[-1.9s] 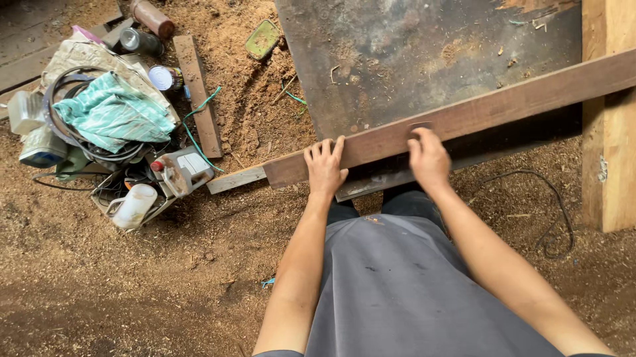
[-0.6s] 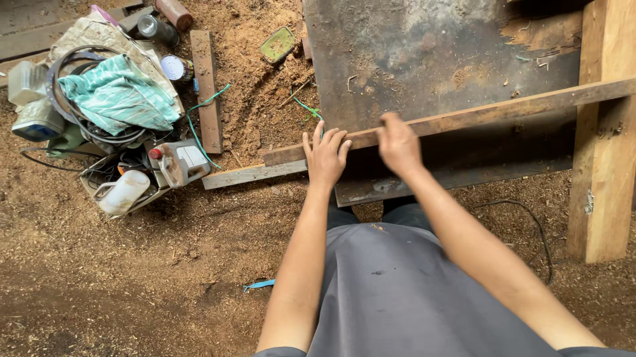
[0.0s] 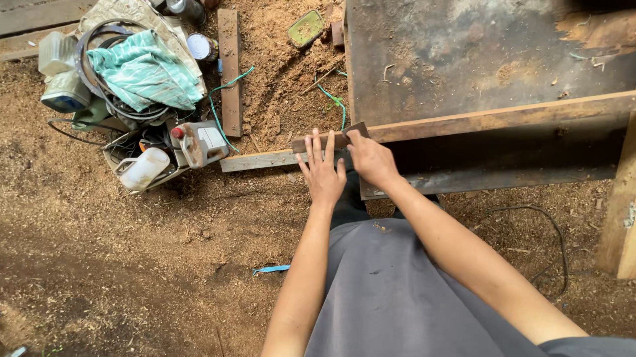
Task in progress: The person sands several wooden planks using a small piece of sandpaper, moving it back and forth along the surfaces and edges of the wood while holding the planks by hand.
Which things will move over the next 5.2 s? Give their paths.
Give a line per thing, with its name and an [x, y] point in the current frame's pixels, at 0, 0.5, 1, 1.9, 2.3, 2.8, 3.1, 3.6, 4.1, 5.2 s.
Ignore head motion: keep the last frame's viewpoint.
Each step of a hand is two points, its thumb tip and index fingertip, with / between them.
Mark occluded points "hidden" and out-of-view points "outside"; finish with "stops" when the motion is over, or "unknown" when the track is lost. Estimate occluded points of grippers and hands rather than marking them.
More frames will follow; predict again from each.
long dark wooden plank: [492, 119] [480, 121] [495, 118] [488, 117] [489, 120] [482, 121] [480, 121] [462, 123] [485, 121] [492, 114]
small piece of sandpaper: [357, 133] [336, 133] [331, 132] [404, 137] [388, 136] [369, 136] [377, 137] [356, 139] [362, 124] [401, 126]
left hand: [343, 160]/[330, 130] [334, 166]/[319, 136] [325, 165]/[308, 138] [358, 162]/[350, 134] [356, 158]/[346, 135] [350, 157]/[340, 136] [346, 158]/[334, 139] [332, 165]/[319, 145] [337, 158]/[330, 139] [389, 142]/[389, 111]
right hand: [356, 144]/[357, 134] [334, 146]/[334, 136] [331, 149]/[329, 137] [413, 132]/[415, 122] [394, 131]/[403, 128] [377, 131]/[381, 127] [382, 131]/[388, 125] [362, 133]/[368, 126] [357, 132]/[360, 125] [398, 140]/[401, 116]

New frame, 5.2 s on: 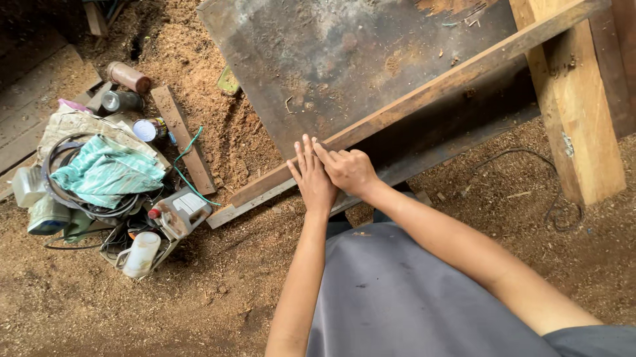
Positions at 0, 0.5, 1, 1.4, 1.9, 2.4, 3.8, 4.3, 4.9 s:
long dark wooden plank: [409, 103] [412, 103] [413, 104] [407, 109] [398, 111] [411, 109] [392, 108] [395, 111] [405, 112]
small piece of sandpaper: [324, 151] [333, 154] [340, 144] [359, 129] [369, 123] [390, 116] [417, 88] [418, 95] [412, 110]
left hand: [328, 163]/[313, 138] [336, 165]/[318, 138] [344, 171]/[320, 138] [345, 177]/[327, 139] [358, 162]/[338, 126] [380, 147]/[359, 117] [376, 149]/[352, 111] [376, 148]/[358, 108] [404, 139]/[393, 94]
right hand: [328, 164]/[319, 143] [335, 166]/[324, 143] [347, 156]/[342, 131] [356, 141]/[359, 116] [370, 133]/[371, 107] [385, 127]/[382, 99] [420, 103]/[419, 70] [424, 102]/[420, 77] [424, 115]/[415, 92]

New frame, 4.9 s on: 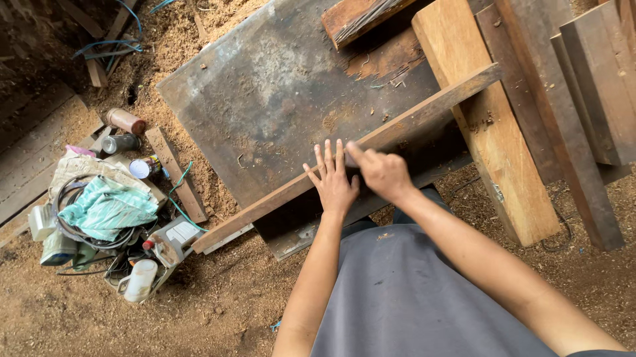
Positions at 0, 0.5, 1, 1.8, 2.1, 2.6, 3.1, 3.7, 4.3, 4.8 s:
long dark wooden plank: [353, 155] [346, 158] [349, 166] [347, 166] [347, 168] [349, 167] [343, 169] [345, 163] [336, 169] [335, 166]
small piece of sandpaper: [353, 157] [367, 146] [406, 131] [407, 131] [454, 101] [480, 91] [475, 96] [460, 109] [435, 123] [415, 126]
left hand: [356, 179]/[338, 141] [362, 157]/[361, 138] [359, 174]/[357, 150] [384, 161]/[383, 123] [380, 163]/[382, 127] [382, 168]/[378, 134] [375, 166]/[376, 137] [370, 172]/[355, 139] stops
right hand: [366, 160]/[353, 141] [377, 150]/[369, 132] [410, 137]/[407, 119] [417, 139]/[409, 117] [459, 118]/[455, 91] [479, 94]/[476, 81] [470, 103]/[471, 88] [460, 106]/[455, 100] [435, 119]/[433, 112] [418, 123]/[424, 113]

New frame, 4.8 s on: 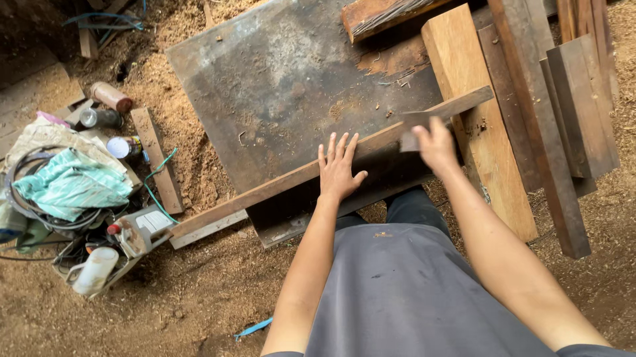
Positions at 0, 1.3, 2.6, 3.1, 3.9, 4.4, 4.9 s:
long dark wooden plank: [333, 162] [346, 158] [360, 161] [365, 154] [376, 147] [374, 151] [349, 153]
small piece of sandpaper: [413, 131] [441, 109] [419, 123] [471, 96] [419, 118] [402, 131] [359, 136]
left hand: [364, 175]/[355, 135] [383, 159]/[369, 130] [420, 152]/[411, 116] [434, 150]/[424, 110] [413, 174]/[394, 142] [372, 189]/[350, 169] [330, 199]/[314, 165]
right hand: [417, 128]/[423, 120] [446, 120]/[438, 101] [420, 135]/[415, 120] [472, 105]/[464, 94] [424, 130]/[416, 121] [405, 138]/[400, 133] [360, 147]/[358, 143]

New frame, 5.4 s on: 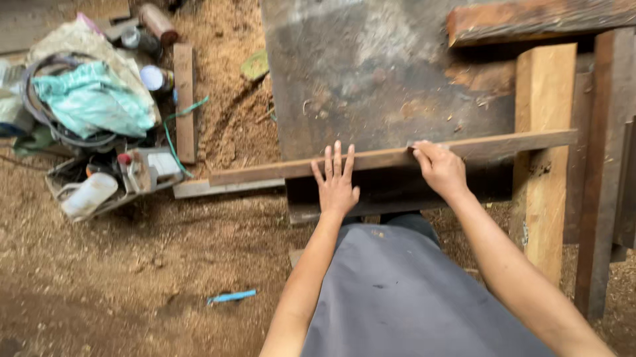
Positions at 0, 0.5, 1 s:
small piece of sandpaper: [413, 147] [382, 160] [383, 139]
left hand: [354, 190]/[349, 149] [348, 171]/[346, 150] [348, 156]/[342, 138]
right hand: [413, 152]/[411, 147] [386, 175]/[391, 163] [386, 155]/[384, 124]

